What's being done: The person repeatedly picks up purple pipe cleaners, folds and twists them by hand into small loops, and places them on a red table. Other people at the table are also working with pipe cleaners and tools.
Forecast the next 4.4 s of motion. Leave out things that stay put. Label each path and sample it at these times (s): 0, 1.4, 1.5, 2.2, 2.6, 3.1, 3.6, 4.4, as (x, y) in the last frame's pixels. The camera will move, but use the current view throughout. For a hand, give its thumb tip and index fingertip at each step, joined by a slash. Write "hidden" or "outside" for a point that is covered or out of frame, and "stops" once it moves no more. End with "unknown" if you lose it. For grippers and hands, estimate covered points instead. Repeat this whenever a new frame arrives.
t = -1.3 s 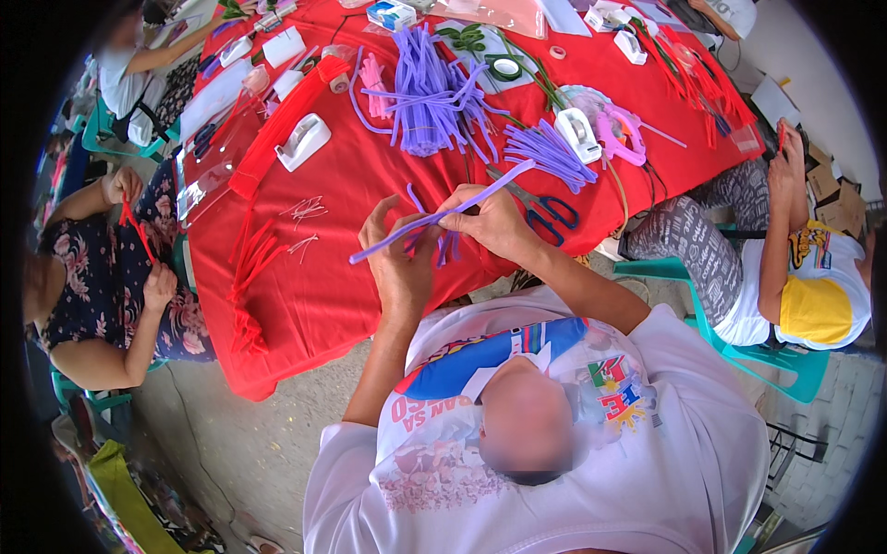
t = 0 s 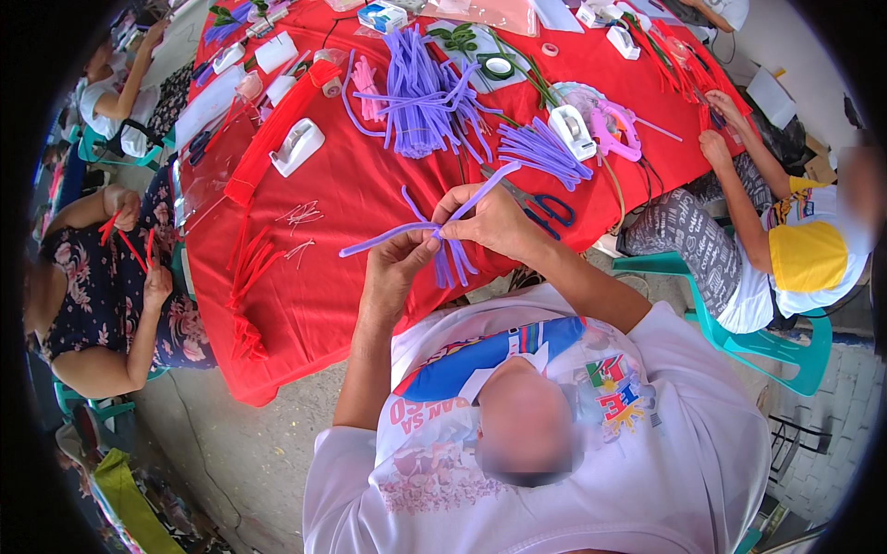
right hand: (442, 233)/(439, 221) (446, 220)/(445, 217) (446, 220)/(444, 218) (446, 225)/(447, 223) (449, 228)/(450, 222) (448, 230)/(449, 228) (454, 239)/(455, 235) (448, 228)/(449, 217)

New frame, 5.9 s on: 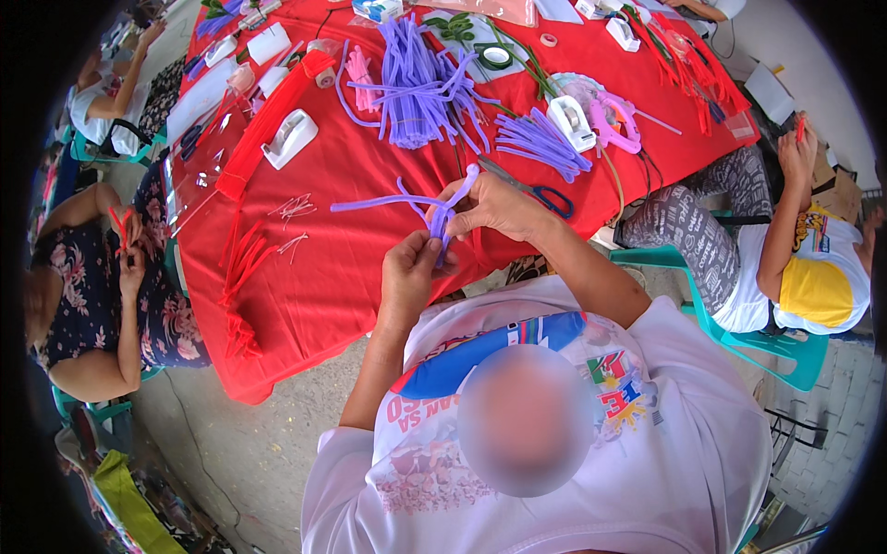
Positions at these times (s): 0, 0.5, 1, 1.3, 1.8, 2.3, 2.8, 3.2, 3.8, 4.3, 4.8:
purple pipe cleaner bundle: (438, 217) (436, 216) (434, 217) (432, 213) (437, 220) (440, 221) (438, 225) (437, 229) stops
left hand: (436, 238)/(448, 240) (433, 235)/(440, 234) (433, 233)/(440, 231) (431, 233)/(438, 235) (437, 243)/(444, 247) (445, 246)/(448, 250) (428, 239)/(430, 225) (433, 243)/(437, 243) (438, 243)/(443, 251) stops

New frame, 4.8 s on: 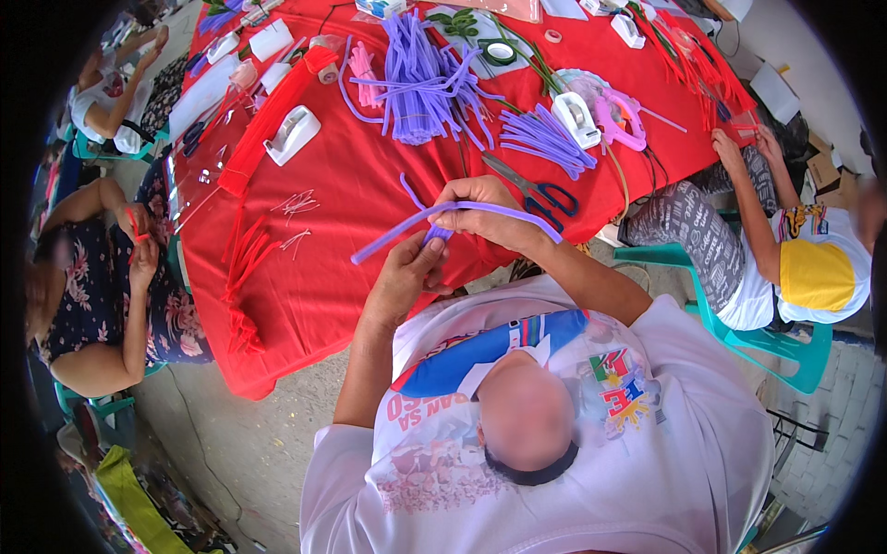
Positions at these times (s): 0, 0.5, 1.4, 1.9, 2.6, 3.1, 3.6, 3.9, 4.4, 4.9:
purple pipe cleaner bundle: (438, 230) (440, 217) (451, 219) (438, 216) (457, 226) (463, 229) stops
right hand: (437, 218)/(437, 219) (444, 211)/(440, 206) (456, 196)/(458, 209) (465, 219)/(465, 229) (474, 234)/(456, 213) (479, 225)/(472, 214) (480, 241)/(470, 219) (479, 247)/(471, 228) (479, 244)/(471, 229) (485, 234)/(480, 223)

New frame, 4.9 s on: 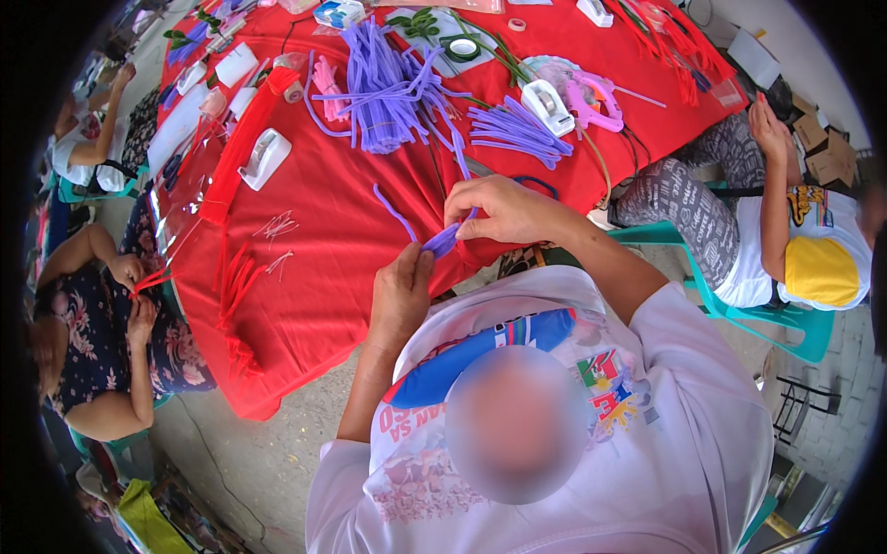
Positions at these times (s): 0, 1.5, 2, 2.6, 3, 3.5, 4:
left hand: (428, 253)/(422, 268) (427, 252)/(422, 264) (424, 251)/(432, 267) (435, 264)/(434, 262) (447, 269)/(440, 277) (451, 259)/(443, 244) (456, 262)/(460, 274)
right hand: (461, 239)/(455, 227) (441, 246)/(442, 236) (444, 247)/(447, 244) (449, 251)/(452, 246) (454, 251)/(457, 247) (456, 246)/(457, 243) (459, 252)/(463, 249)

